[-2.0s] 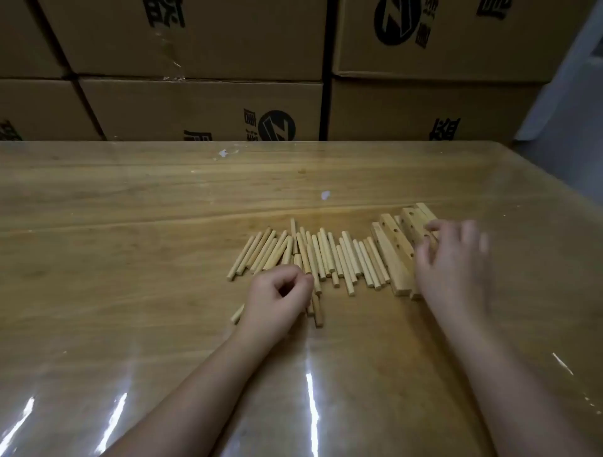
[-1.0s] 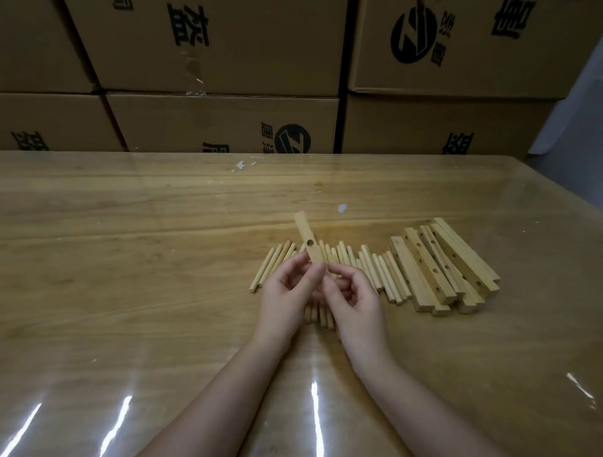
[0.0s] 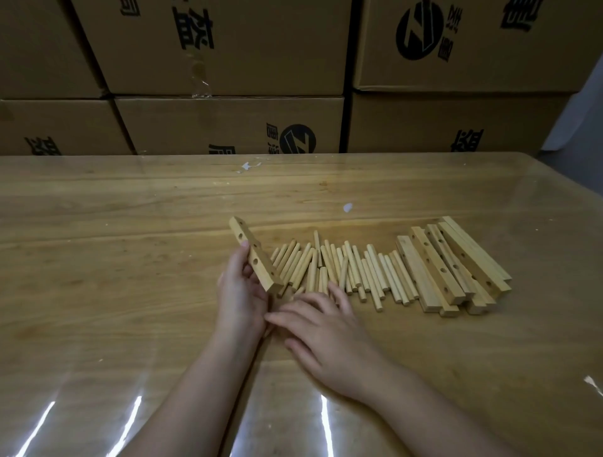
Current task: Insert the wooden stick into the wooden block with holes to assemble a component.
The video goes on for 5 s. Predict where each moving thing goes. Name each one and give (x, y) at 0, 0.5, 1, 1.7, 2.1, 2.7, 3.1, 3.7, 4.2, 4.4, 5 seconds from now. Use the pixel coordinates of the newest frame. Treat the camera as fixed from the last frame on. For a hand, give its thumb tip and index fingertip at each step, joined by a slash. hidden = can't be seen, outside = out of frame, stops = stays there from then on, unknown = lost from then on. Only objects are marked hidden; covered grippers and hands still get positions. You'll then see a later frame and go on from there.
wooden block with holes: (255, 254) (277, 254) (275, 252) (299, 275) (303, 282) (308, 286) (309, 290) stops
round wooden stick: (297, 312) (312, 310) (326, 308) (363, 262) (355, 263) (357, 265) (360, 267) (362, 269) (363, 271) (364, 273) (361, 269)
left hand: (249, 240)/(260, 246) (281, 246)/(287, 246) (277, 241)/(291, 245) (300, 255)/(314, 266) (307, 258)/(318, 264) (318, 264)/(324, 248) (321, 265)/(330, 251) (325, 269)/(331, 251) (325, 271)/(328, 248) (328, 272)/(331, 253) (330, 265)/(329, 246)
right hand: (282, 338)/(263, 310) (283, 339)/(299, 328) (321, 301)/(312, 300) (355, 260)/(352, 248) (353, 262)/(347, 248) (354, 261)/(347, 248) (354, 262)/(348, 251) (353, 263)/(350, 253) (355, 262)/(348, 253) (356, 262)/(348, 252) (345, 264)/(345, 249)

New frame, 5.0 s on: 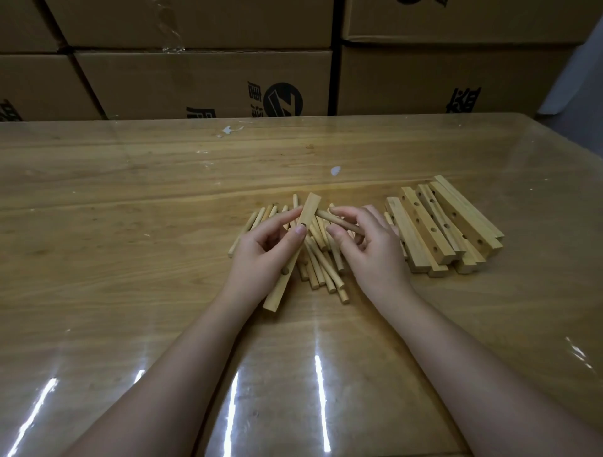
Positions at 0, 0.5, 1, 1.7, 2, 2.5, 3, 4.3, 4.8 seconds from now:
wooden block with holes: (292, 252) (294, 253) (300, 252) (270, 219) (269, 223) (270, 224) (283, 222) stops
round wooden stick: (342, 222) (343, 225) (347, 222) (310, 168) (307, 169) (311, 173) (327, 172) (335, 174) (327, 167)
round wooden stick: hidden hidden hidden (321, 259) (318, 257) (332, 228) (335, 229) (326, 227) (360, 209)
left hand: (311, 224)/(311, 205) (304, 232)/(309, 210) (311, 235)/(312, 203) (266, 205)/(276, 195) (267, 207)/(278, 200) (265, 209)/(275, 198) (278, 216)/(289, 200) (289, 216)/(291, 195) (286, 217)/(291, 202)
right hand: (329, 224)/(329, 209) (345, 220)/(332, 226) (348, 217)/(335, 219) (299, 264)/(304, 236) (308, 254)/(307, 231) (330, 229)/(319, 218) (329, 232)/(319, 219) (327, 229)/(316, 211) (356, 206)/(344, 209)

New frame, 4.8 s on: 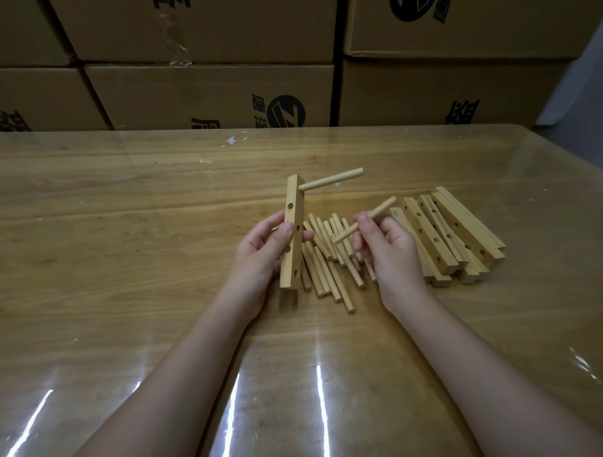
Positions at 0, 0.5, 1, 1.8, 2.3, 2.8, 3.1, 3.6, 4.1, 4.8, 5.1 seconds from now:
wooden block with holes: (293, 232) (297, 232) (295, 230) (299, 232) (303, 237) (303, 242) (305, 244) (304, 247) (301, 243) (308, 242) (308, 244)
round wooden stick: (332, 179) (341, 183) (334, 179) (321, 173) (333, 181) (337, 187) (340, 192) (341, 198) (342, 197) (353, 201) (355, 204)
round wooden stick: (365, 220) (355, 230) (381, 229) stops
round wooden stick: hidden hidden (344, 231) (331, 241) (340, 236) (340, 237) (342, 239) (343, 244) (340, 244) (348, 245) (349, 248)
left hand: (292, 227)/(296, 212) (296, 231)/(300, 215) (293, 228)/(298, 212) (298, 240)/(304, 217) (302, 246)/(305, 221) (303, 249)/(308, 225) (305, 251)/(308, 230) (304, 252)/(313, 234) (301, 249)/(306, 231) (306, 251)/(309, 232) (307, 253)/(310, 233)
right hand: (361, 217)/(349, 219) (348, 227)/(343, 227) (336, 236)/(323, 221) (332, 243)/(318, 227) (337, 235)/(322, 227) (343, 235)/(325, 228) (340, 238)/(323, 231) (336, 244)/(322, 235) (332, 242)/(318, 232) (333, 242)/(324, 240) (335, 244)/(324, 244)

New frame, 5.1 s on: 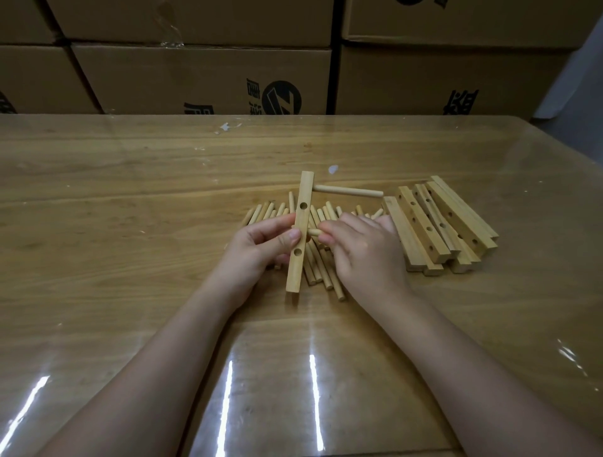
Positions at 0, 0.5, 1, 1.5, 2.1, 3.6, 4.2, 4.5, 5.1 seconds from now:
wooden block with holes: (300, 231) (303, 234) (288, 219) (294, 222) (275, 207) (269, 202) (267, 200) (263, 200) (270, 197)
round wooden stick: (348, 190) (354, 196) (336, 185) (340, 186) (301, 152) (283, 141) (255, 129) (250, 136) (281, 138)
round wooden stick: (340, 236) (343, 241) (328, 222) (334, 224) (313, 188) (300, 174) (283, 166) (274, 161) (298, 166)
round wooden stick: hidden hidden hidden hidden hidden (334, 225) (330, 226) (320, 231) (314, 237)
left hand: (298, 239)/(302, 221) (299, 240)/(304, 217) (283, 218)/(289, 207) (292, 226)/(296, 209) (274, 212)/(269, 193) (269, 206)/(269, 193) (268, 210)/(282, 198) (268, 213)/(275, 197) (275, 212)/(271, 190)
right hand: (326, 231)/(315, 231) (325, 236)/(318, 235) (330, 223)/(329, 217) (343, 223)/(332, 220) (353, 215)/(352, 201) (327, 224)/(314, 222) (331, 220)/(313, 217) (322, 228)/(305, 227) (310, 239)/(299, 232)

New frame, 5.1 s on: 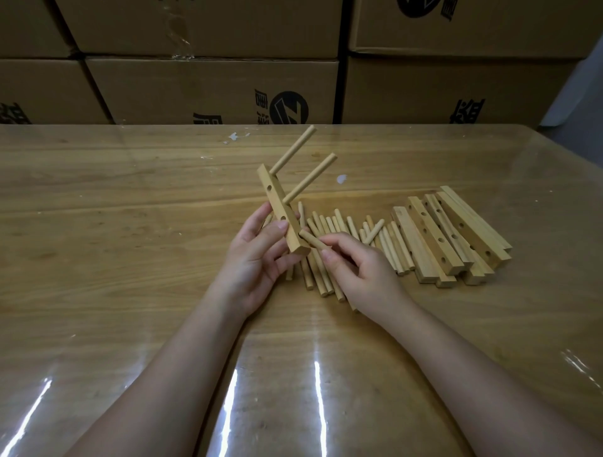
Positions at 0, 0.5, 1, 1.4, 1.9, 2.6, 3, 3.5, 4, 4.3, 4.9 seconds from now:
wooden block with holes: (282, 208) (292, 207) (279, 198) (285, 201) (287, 203) (295, 204) (299, 203) (294, 202) (283, 197) (285, 198) (288, 200)
round wooden stick: (293, 150) (312, 154) (298, 132) (305, 138) (310, 142) (328, 149) (338, 154) (331, 157) (319, 150) (320, 150) (325, 154)
round wooden stick: (310, 178) (323, 182) (318, 181) (324, 182) (329, 187) (338, 197) (342, 200) (336, 200) (325, 190) (327, 191) (330, 194)
round wooden stick: (326, 249) (333, 238) (337, 237) (339, 239) (342, 240) (345, 244) (344, 247) (337, 242) (330, 233) (331, 234) (333, 237)
left hand: (287, 223)/(282, 201) (295, 235)/(305, 219) (293, 236)/(297, 213) (295, 237)/(297, 218) (300, 241)/(304, 224) (303, 243)/(298, 220) (302, 241)/(301, 222) (297, 236)/(301, 222) (286, 229)/(290, 215) (287, 229)/(292, 216) (290, 232)/(296, 219)
right hand: (322, 251)/(310, 243) (333, 239)/(318, 225) (335, 238)/(319, 225) (330, 236)/(329, 231) (335, 239)/(329, 232) (334, 242)/(327, 236) (330, 241)/(325, 239) (339, 230)/(335, 218) (352, 225)/(344, 239) (354, 225)/(345, 241) (354, 226)/(353, 252)

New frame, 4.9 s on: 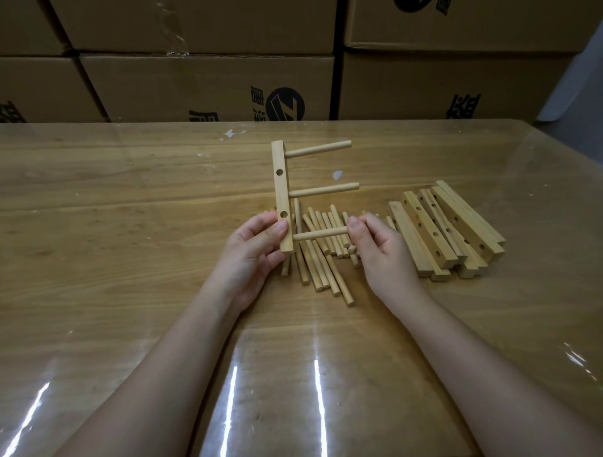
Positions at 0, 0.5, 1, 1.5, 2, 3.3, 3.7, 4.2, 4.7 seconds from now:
wooden block with holes: (283, 195) (286, 196) (300, 206) (306, 208) (301, 204) (310, 207) (276, 193) (276, 215) (286, 216)
round wooden stick: (318, 149) (330, 157) (353, 179) (357, 178) (357, 177) (368, 200) (300, 134) (263, 155) (259, 165)
round wooden stick: (324, 189) (329, 197) (340, 216) (345, 217) (342, 218) (344, 240) (314, 179) (308, 184) (305, 180)
round wooden stick: (328, 232) (327, 240) (328, 257) (335, 259) (324, 257) (314, 274) (327, 224) (346, 209) (346, 194)
left hand: (285, 227)/(291, 215) (285, 222)/(293, 214) (296, 229)/(303, 220) (299, 233)/(309, 218) (292, 226)/(303, 217) (296, 227)/(306, 208) (286, 228)/(285, 199) (303, 236)/(301, 213) (300, 232)/(302, 220)
right hand: (349, 220)/(348, 246) (377, 204)/(354, 225) (362, 209)/(352, 236) (368, 207)/(363, 240) (389, 197)/(365, 229) (389, 195)/(371, 227) (313, 248)/(315, 238) (312, 246)/(319, 232) (326, 230)/(327, 215)

